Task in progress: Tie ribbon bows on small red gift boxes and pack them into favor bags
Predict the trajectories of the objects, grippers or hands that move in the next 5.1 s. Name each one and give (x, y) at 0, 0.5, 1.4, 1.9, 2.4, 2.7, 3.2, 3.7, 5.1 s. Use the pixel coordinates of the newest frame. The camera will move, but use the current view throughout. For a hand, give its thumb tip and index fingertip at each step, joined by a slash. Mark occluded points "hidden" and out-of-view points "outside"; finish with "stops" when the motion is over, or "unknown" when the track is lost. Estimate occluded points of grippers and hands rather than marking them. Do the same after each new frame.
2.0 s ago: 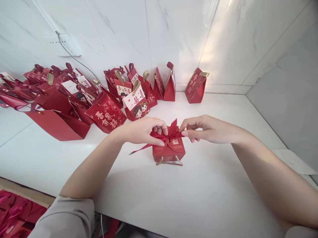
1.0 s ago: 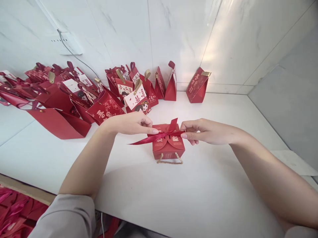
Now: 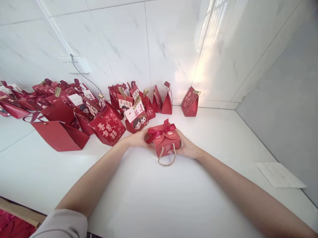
small red gift box with ribbon bow and rope handles: (165, 139) (165, 129) stops
left hand: (151, 151)/(159, 132) (155, 131)/(158, 123) (153, 128)/(158, 124) stops
right hand: (169, 152)/(169, 125) (174, 134)/(170, 125) stops

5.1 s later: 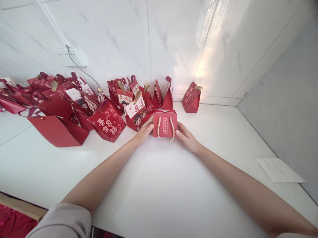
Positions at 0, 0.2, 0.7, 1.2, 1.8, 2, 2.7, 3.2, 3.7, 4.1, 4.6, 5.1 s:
small red gift box with ribbon bow and rope handles: (165, 124) (166, 122) (158, 125) (159, 125) (163, 123) (165, 123) (165, 124) (165, 124) (160, 128) (163, 125) (161, 128) (164, 124)
left hand: (153, 124)/(158, 120) (156, 128)/(160, 119) (152, 123)/(155, 121) (149, 119)/(159, 122) (154, 132)/(160, 122) (160, 129)/(159, 122) (161, 126)/(160, 123) (161, 128)/(160, 121) (147, 121)/(158, 126) (149, 125)/(156, 115) (152, 128)/(156, 118) (152, 122)/(157, 119)
right hand: (176, 131)/(173, 120) (172, 136)/(184, 114) (170, 139)/(170, 121) (170, 140)/(171, 120) (174, 134)/(173, 121) (174, 133)/(175, 120) (171, 138)/(177, 119) (171, 138)/(177, 119) (173, 140)/(170, 124) (175, 139)/(163, 134) (175, 134)/(177, 133) (172, 139)/(173, 121)

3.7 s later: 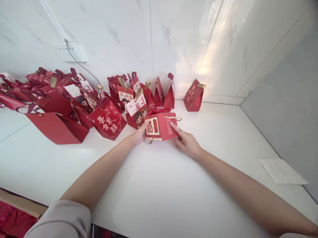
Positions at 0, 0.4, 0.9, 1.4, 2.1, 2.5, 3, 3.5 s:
left hand: (148, 119)/(159, 125) (149, 123)/(157, 113) (153, 126)/(157, 117) (153, 120)/(157, 118) (152, 120)/(157, 118) (152, 119)/(161, 119) (151, 118)/(160, 120) (155, 122)/(157, 117)
right hand: (174, 139)/(171, 122) (176, 138)/(164, 133) (176, 133)/(178, 132) (174, 138)/(175, 120) (175, 136)/(173, 120) (178, 134)/(179, 119) stops

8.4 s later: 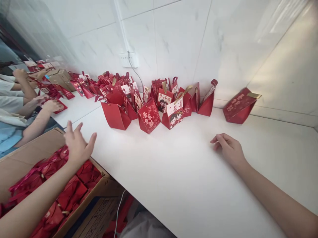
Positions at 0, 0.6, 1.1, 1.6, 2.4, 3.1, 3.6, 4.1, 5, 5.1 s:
red favor bag with window, white couple card and red loop: (207, 101) (207, 101) (211, 98) (218, 136) (216, 129) (214, 137) (223, 135) (222, 133) (220, 134) (219, 134)
left hand: (95, 135)/(80, 124) (202, 132)/(208, 118) (201, 127)/(201, 116) (201, 126)/(202, 116) (202, 127)/(203, 120) (205, 140)/(205, 130) (206, 141)/(207, 134) (205, 138)/(205, 131) (212, 124)/(210, 123) (210, 123)/(208, 122)
right hand: (217, 135)/(214, 142) (213, 128)/(212, 127) (213, 102)/(213, 99) (232, 133)/(227, 130) (235, 131)/(232, 124) (246, 115)/(235, 122) (229, 118)/(220, 114) (230, 113)/(229, 118) (228, 120)/(219, 120) (226, 124)/(220, 123)

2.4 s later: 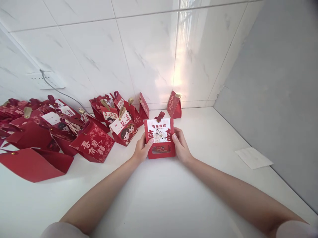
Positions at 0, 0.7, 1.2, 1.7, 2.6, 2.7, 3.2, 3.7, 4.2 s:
red favor bag with window, white couple card and red loop: (160, 139) (162, 146) (163, 145) (162, 143) (155, 150) (154, 150) (154, 151) (154, 150) (151, 128)
left hand: (153, 139)/(153, 132) (159, 150)/(157, 140) (160, 151)/(159, 143) (158, 148)/(157, 141) (153, 138)/(152, 137) (151, 137)/(151, 136) (151, 141)/(149, 142) (149, 138)/(150, 139) (144, 131)/(145, 129)
right hand: (173, 134)/(171, 128) (165, 126)/(164, 133) (159, 130)/(153, 128) (160, 125)/(161, 129) (159, 132)/(154, 134) (159, 137)/(156, 136) (159, 140)/(162, 143) (160, 136)/(160, 140) (158, 128)/(158, 127)

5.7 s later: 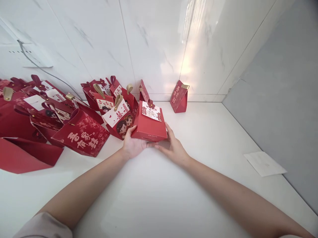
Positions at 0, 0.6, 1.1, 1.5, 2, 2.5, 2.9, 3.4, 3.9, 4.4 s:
red favor bag with window, white couple card and red loop: (151, 122) (155, 133) (157, 133) (157, 134) (156, 128) (158, 133) (155, 129) (154, 128) (161, 119) (163, 125)
left hand: (137, 125)/(152, 123) (139, 131)/(146, 122) (149, 134)/(149, 124) (151, 136)/(150, 124) (146, 131)/(148, 120) (159, 147)/(162, 133) (152, 135)/(154, 126) (147, 132)/(150, 123) (150, 136)/(153, 124) (163, 151)/(164, 135)
right hand: (157, 146)/(166, 121) (163, 137)/(171, 120) (166, 135)/(165, 125) (166, 136)/(165, 125) (168, 131)/(167, 124) (166, 134)/(163, 123) (158, 148)/(163, 122) (156, 150)/(163, 122) (173, 127)/(166, 122) (173, 129)/(163, 125)

